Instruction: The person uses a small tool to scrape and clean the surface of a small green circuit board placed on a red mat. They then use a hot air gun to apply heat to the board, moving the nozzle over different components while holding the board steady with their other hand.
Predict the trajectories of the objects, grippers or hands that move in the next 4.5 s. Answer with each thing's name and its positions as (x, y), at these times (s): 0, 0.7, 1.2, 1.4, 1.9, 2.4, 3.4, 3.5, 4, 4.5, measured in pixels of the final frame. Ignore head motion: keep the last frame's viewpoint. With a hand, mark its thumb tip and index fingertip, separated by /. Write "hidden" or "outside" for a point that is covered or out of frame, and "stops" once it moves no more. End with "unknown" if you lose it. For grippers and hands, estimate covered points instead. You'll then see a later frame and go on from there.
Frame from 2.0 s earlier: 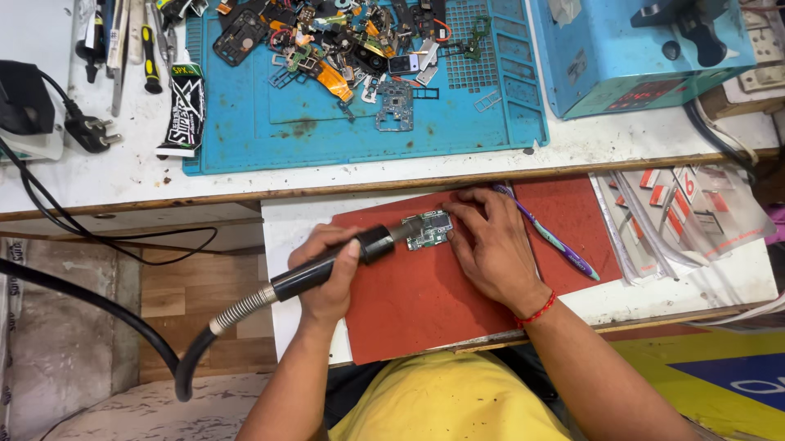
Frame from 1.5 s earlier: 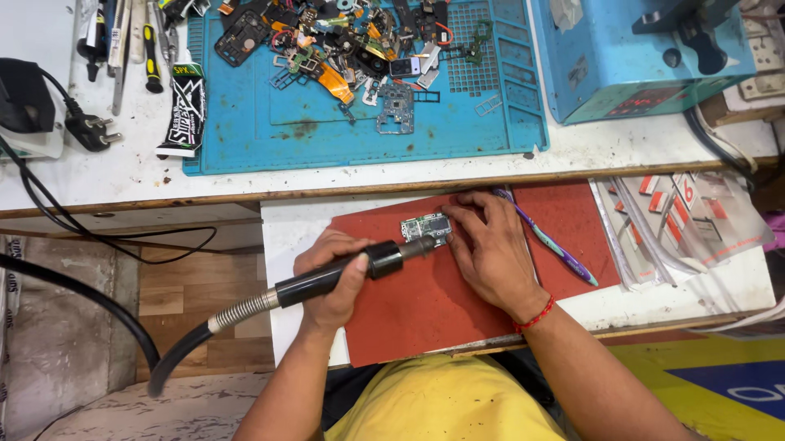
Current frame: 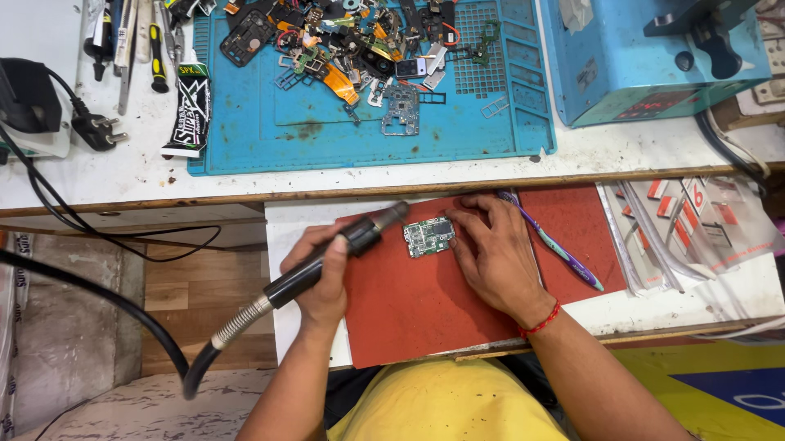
black hot air gun: (314, 267) (319, 267) (328, 268) (324, 267) (327, 270) (332, 275) (327, 273) (319, 274) (335, 269) (340, 267)
left hand: (349, 244)/(351, 233) (358, 247)/(360, 236) (367, 248)/(366, 237) (361, 245)/(362, 235) (364, 248)/(363, 237) (364, 253)/(364, 243) (358, 254)/(359, 246) (352, 247)/(354, 241) (365, 249)/(364, 242) (368, 248)/(367, 241)

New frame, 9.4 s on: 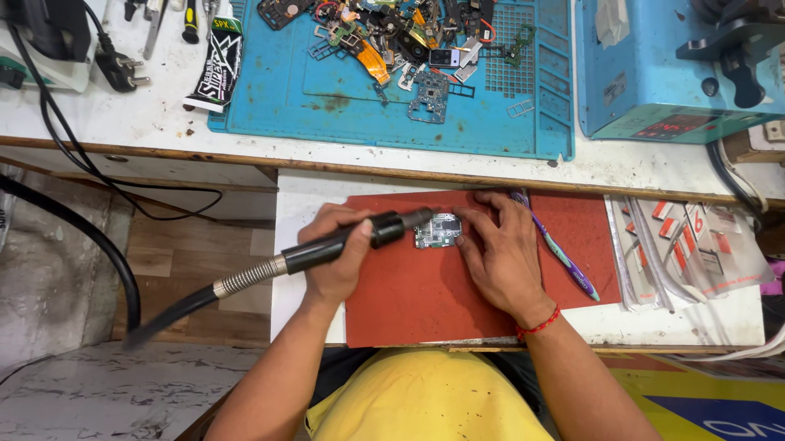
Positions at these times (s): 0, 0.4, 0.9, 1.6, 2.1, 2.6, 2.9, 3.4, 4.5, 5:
black hot air gun: (334, 246) (354, 268) (353, 261) (363, 253) (356, 248) (341, 236) (347, 247) (351, 252) (354, 252) (345, 244)
left hand: (370, 234)/(373, 227) (384, 254)/(387, 247) (384, 251)/(383, 243) (394, 243)/(392, 235) (386, 227)/(388, 218) (378, 222)/(377, 215) (387, 233)/(386, 225) (387, 236)/(385, 228) (384, 230)/(385, 224) (377, 223)/(378, 215)
right hand: (461, 239)/(458, 208) (470, 245)/(465, 214) (468, 239)/(466, 210) (475, 223)/(472, 203) (473, 230)/(470, 203) (470, 232)/(465, 204) (470, 233)/(467, 208) (469, 233)/(467, 205) (473, 231)/(470, 203) (474, 229)/(473, 201)

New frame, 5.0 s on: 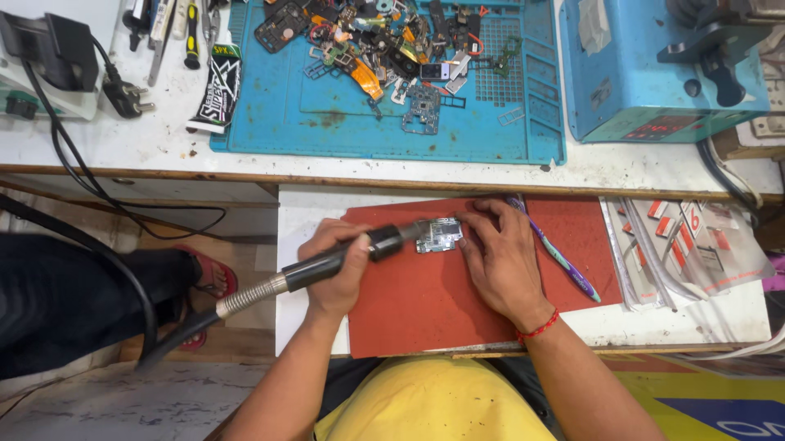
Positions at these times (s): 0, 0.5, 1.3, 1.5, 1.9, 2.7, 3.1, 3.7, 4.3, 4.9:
left hand: (365, 240)/(366, 232) (376, 249)/(375, 238) (379, 250)/(378, 238) (379, 249)/(378, 238) (378, 251)/(378, 241) (373, 243)/(373, 232) (376, 246)/(376, 235) (375, 246)/(373, 234) (376, 251)/(376, 239) (371, 244)/(371, 230)

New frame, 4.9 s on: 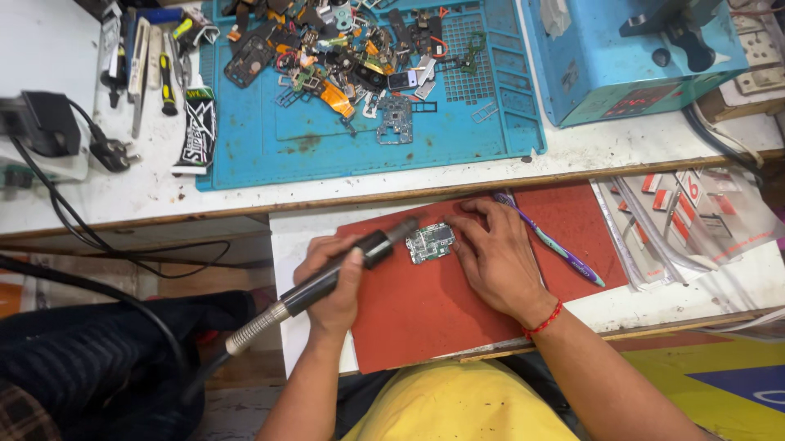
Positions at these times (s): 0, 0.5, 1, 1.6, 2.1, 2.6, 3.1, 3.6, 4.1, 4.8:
black hot air gun: (329, 278) (330, 280) (340, 287) (335, 288) (329, 291) (330, 281) (334, 287) (338, 284) (330, 285) (333, 296)
left hand: (360, 258)/(359, 245) (364, 260)/(364, 250) (370, 265)/(368, 252) (371, 267)/(368, 254) (357, 261)/(355, 251) (365, 263)/(363, 250) (368, 266)/(365, 251) (375, 268)/(370, 251) (360, 261)/(357, 247) (371, 276)/(368, 264)

